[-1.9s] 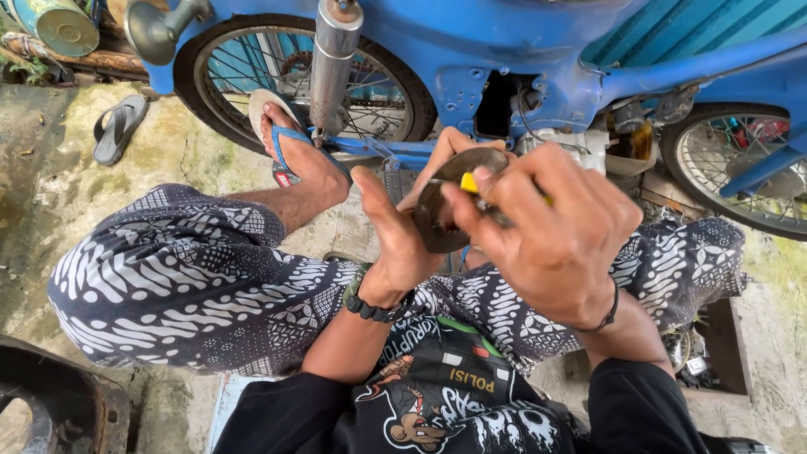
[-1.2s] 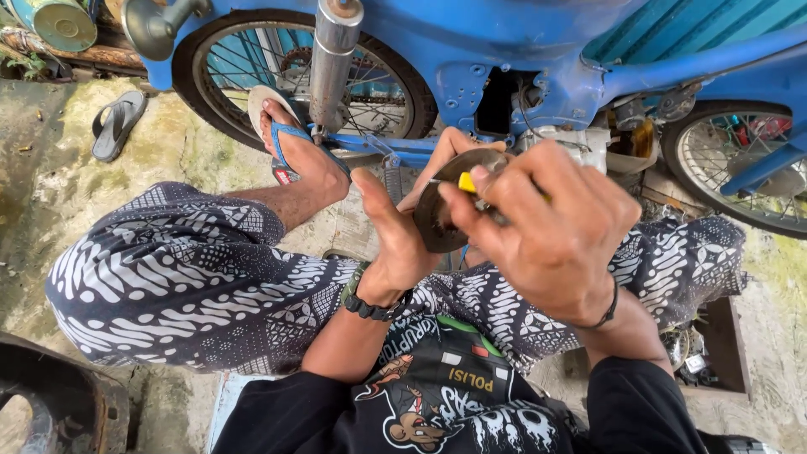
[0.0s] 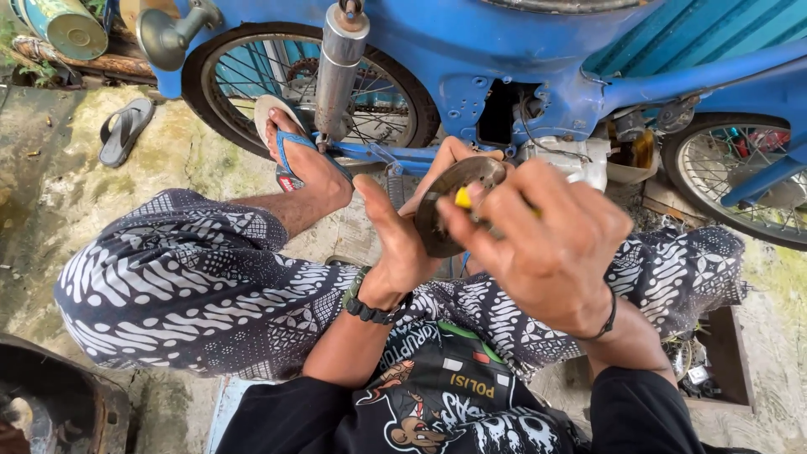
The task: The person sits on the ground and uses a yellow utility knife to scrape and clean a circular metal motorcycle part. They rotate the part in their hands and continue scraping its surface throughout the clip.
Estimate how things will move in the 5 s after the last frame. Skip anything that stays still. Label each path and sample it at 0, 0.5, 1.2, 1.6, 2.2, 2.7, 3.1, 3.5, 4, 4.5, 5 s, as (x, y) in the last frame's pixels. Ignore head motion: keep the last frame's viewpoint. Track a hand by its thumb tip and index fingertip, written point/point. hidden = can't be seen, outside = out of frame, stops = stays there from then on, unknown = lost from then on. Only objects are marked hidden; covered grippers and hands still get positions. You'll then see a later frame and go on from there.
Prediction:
ring-shaped metal clutch plate: (456, 206) (452, 207) (456, 206) (453, 208) (449, 206) (442, 207) stops
yellow utility knife: (468, 199) (458, 210) (467, 196) (468, 197) (457, 205) (461, 197) (451, 203) (460, 195) (452, 199) stops
left hand: (362, 191)/(483, 188) (357, 191)/(468, 191) (357, 192)/(481, 174) (354, 190)/(494, 182) (348, 188)/(463, 194) (343, 190)/(464, 190) (339, 189)/(466, 174) (345, 189)/(462, 188) (341, 190)/(460, 183) (343, 192)/(455, 186) (346, 179)/(473, 162)
right hand: (433, 197)/(488, 212) (425, 208)/(478, 220) (429, 204)/(483, 216) (437, 190)/(488, 209) (425, 211)/(476, 219) (432, 208)/(485, 213) (424, 199)/(477, 215) (429, 195)/(482, 210) (424, 198)/(474, 215) stops

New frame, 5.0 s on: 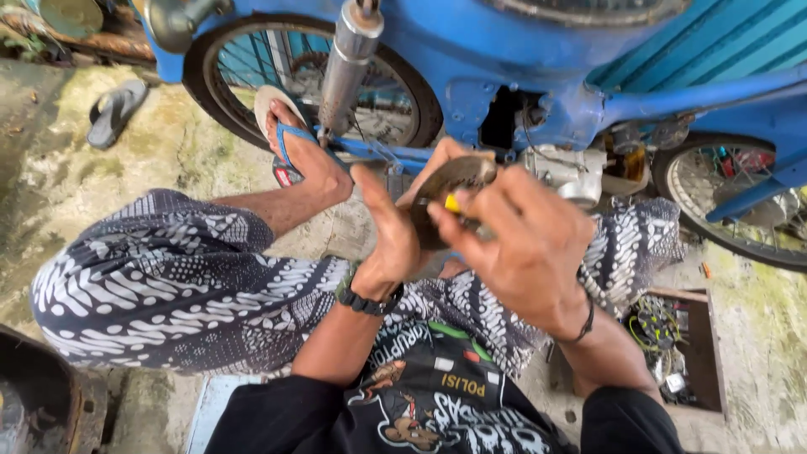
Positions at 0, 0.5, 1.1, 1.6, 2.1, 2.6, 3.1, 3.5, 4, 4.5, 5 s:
ring-shaped metal clutch plate: (451, 202) (463, 206) (471, 184) (465, 175) (452, 180) (451, 184) (452, 186) (451, 187) (449, 186) (448, 180) (445, 187)
yellow utility knife: (459, 207) (533, 175) (535, 161) (550, 162) (504, 187) (502, 182) (494, 186) (494, 184) (493, 187) (473, 197) (470, 206)
left hand: (356, 175)/(483, 165) (389, 140)/(499, 164) (419, 161)/(487, 149) (419, 152)/(487, 118) (413, 168)/(475, 123) (429, 166)/(477, 146) (433, 171)/(478, 159) (430, 172)/(475, 162) (425, 173)/(474, 155) (416, 166)/(467, 128) (409, 176)/(458, 141)
right hand: (432, 208)/(478, 217) (494, 175)/(501, 148) (483, 149)/(492, 135) (540, 158)/(540, 128) (495, 177)/(500, 156) (476, 156)/(488, 168) (470, 159)/(478, 173) (469, 158)/(477, 175) (463, 164)/(479, 174) (456, 186)/(467, 172) (447, 185)/(452, 190)

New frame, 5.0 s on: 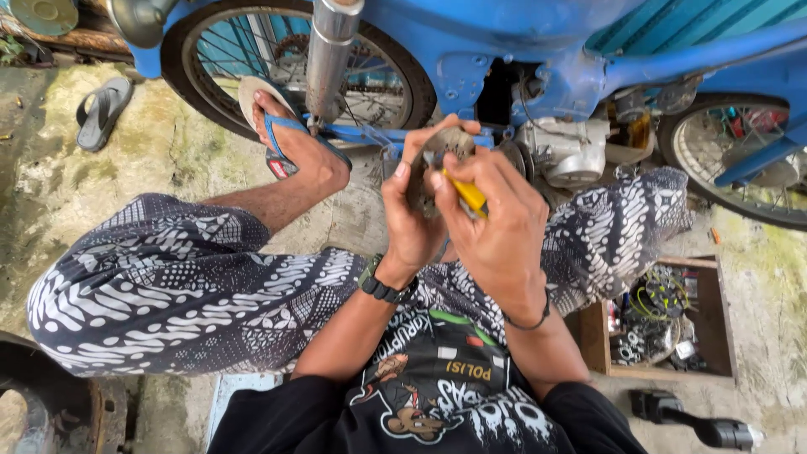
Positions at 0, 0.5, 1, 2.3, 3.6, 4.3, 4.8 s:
ring-shaped metal clutch plate: (439, 173) (432, 174) (430, 173) (428, 172) (428, 172) (424, 174) (414, 167)
yellow utility knife: (465, 193) (455, 200) (451, 202) (451, 200) (453, 197) (453, 192) (505, 207)
left hand: (401, 164)/(450, 122) (394, 167)/(443, 122) (391, 168)/(441, 126) (392, 174)/(439, 134) (386, 177)/(437, 140) (385, 170)/(436, 129) (370, 160)/(419, 107)
right hand: (440, 172)/(446, 177) (431, 184)/(434, 191) (424, 188)/(433, 192) (422, 177)/(431, 189) (424, 174)/(430, 187) (422, 172)/(438, 178) (532, 157)/(498, 159)

